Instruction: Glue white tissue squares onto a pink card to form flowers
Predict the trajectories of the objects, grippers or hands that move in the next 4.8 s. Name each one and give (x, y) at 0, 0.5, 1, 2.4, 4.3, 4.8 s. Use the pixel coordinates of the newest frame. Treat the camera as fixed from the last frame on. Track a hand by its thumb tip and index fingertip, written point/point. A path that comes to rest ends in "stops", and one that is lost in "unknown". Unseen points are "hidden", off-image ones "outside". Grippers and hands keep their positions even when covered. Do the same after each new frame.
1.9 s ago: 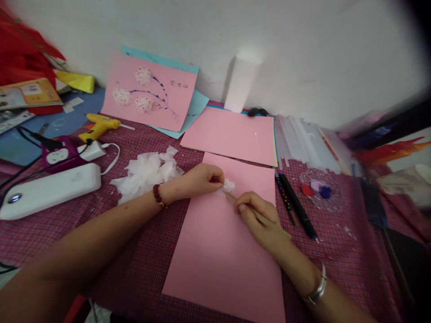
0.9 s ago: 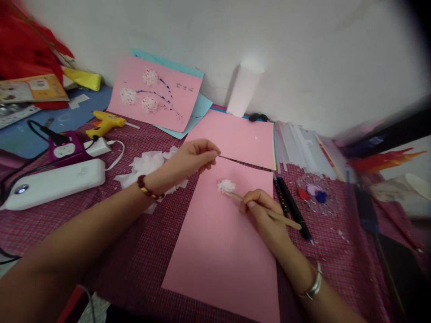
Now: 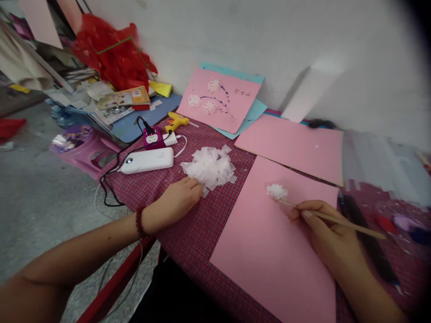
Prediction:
white tissue square: hidden (231, 186) (270, 183) (281, 188) hidden hidden
left hand: (200, 194)/(200, 196) (229, 186)/(224, 188) (267, 187)/(270, 177) (281, 186)/(279, 181) (215, 183)/(214, 190) (267, 181)/(265, 180)

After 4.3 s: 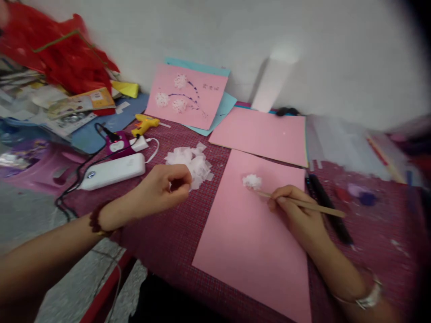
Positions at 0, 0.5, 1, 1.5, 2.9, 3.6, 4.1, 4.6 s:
wooden stick tool: (298, 203) (299, 202) (292, 198) (291, 198) (288, 195) (278, 206) (291, 204) (294, 202)
white tissue square: hidden (242, 176) (246, 178) (244, 180) (251, 181) hidden hidden hidden
left hand: (186, 186)/(186, 193) (241, 175)/(238, 174) (240, 176)/(240, 178) (241, 180)/(241, 181) (245, 179)/(248, 182) (248, 170)/(250, 169) (231, 116)/(236, 109) (198, 187)/(196, 192)
right hand: (279, 198)/(275, 202) (277, 196)/(276, 201) (272, 191)/(268, 196) (273, 193)/(270, 198) (271, 188)/(267, 192) (264, 196)/(259, 198) (273, 197)/(268, 200) (275, 195)/(270, 201)

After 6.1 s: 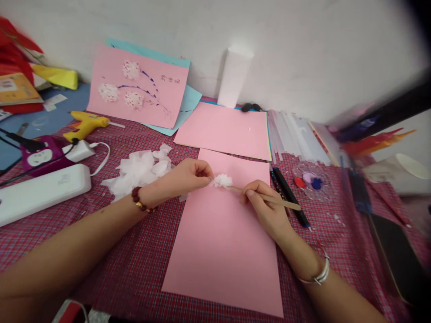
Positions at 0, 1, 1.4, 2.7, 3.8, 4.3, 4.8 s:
wooden stick tool: (265, 197) (261, 200) (257, 204) (255, 202) (256, 196) stops
white tissue square: (214, 181) (225, 183) hidden hidden hidden hidden hidden
left hand: (210, 182)/(211, 184) (219, 184)/(222, 187) (213, 170)/(215, 174) (212, 168)/(212, 168) (203, 179)/(207, 183) (202, 184)/(205, 187) (203, 184)/(205, 188)
right hand: (248, 191)/(245, 200) (244, 192)/(241, 202) (240, 196)/(237, 202) (238, 194)/(235, 202) (240, 189)/(235, 198) (239, 195)/(236, 202) (241, 191)/(236, 196)

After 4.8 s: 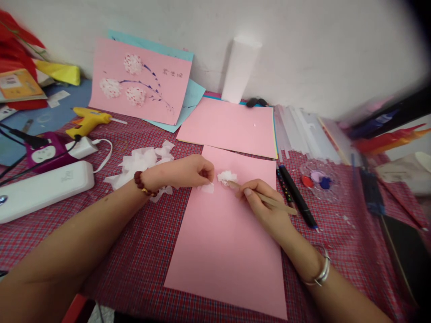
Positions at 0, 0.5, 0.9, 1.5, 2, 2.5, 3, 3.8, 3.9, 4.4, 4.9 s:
wooden stick tool: (263, 197) (264, 191) (263, 201) (251, 206) (267, 198) (263, 204) (263, 214) (270, 204) (268, 205) (263, 202) (262, 202)
white tissue square: (208, 188) (208, 188) (208, 188) (208, 188) (202, 186) (219, 196) (238, 210) (215, 171) (214, 172) (212, 170) (207, 169)
left hand: (207, 183)/(209, 186) (220, 179)/(223, 182) (219, 178)/(223, 180) (222, 167)/(225, 168) (194, 187)/(195, 186) (214, 198)/(212, 202) (237, 216)/(236, 203) (214, 176)/(214, 169) (214, 178)/(214, 175) (211, 167)/(206, 178) (209, 176)/(208, 171)
right hand: (246, 190)/(241, 195) (249, 185)/(245, 191) (245, 193)/(240, 200) (238, 195)/(235, 200) (250, 191)/(247, 199) (244, 200)/(241, 196) (239, 206)/(241, 211) (253, 196)/(251, 198) (251, 198)/(247, 202) (246, 197)/(243, 200) (246, 198)/(242, 201)

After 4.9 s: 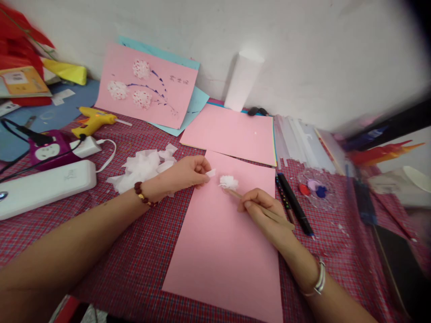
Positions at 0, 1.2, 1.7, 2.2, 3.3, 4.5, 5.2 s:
wooden stick tool: (261, 208) (262, 209) (252, 213) (270, 212) (266, 206) (264, 203) (268, 207)
white tissue square: (211, 173) (224, 184) hidden hidden hidden hidden hidden
white tissue square: hidden hidden hidden hidden (221, 185) (215, 189) (230, 186)
left hand: (210, 180)/(210, 175) (220, 184)/(221, 187) (219, 174)/(221, 174) (185, 132)/(185, 135) (219, 185)/(220, 187) (211, 187)/(214, 190) (227, 184)/(228, 187)

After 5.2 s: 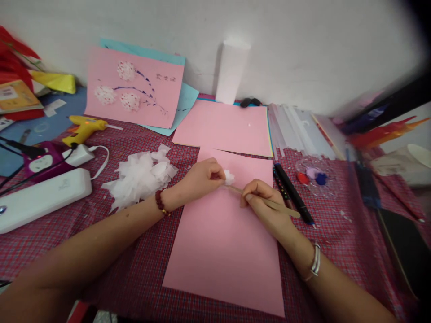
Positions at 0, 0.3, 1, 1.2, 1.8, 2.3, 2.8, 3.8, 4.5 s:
wooden stick tool: (264, 200) (257, 204) (269, 200) (265, 197) (263, 199) (258, 207) (257, 206) (261, 193) (265, 190)
white tissue square: hidden hidden hidden hidden (166, 177) (229, 205) (228, 203) (203, 177) (204, 181)
left hand: (222, 180)/(223, 183) (221, 170)/(225, 172) (178, 138)/(180, 139) (164, 185)/(163, 191) (164, 178)/(164, 181) (229, 204)/(228, 209) (220, 203)/(224, 204) (203, 176)/(200, 175) (203, 179)/(204, 179)
right hand: (247, 197)/(245, 201) (242, 198)/(238, 201) (249, 195)/(248, 196) (248, 194)/(246, 194) (245, 198)/(242, 198) (235, 205)/(243, 201) (234, 203)/(242, 201) (243, 191)/(236, 188) (247, 188)/(240, 187)

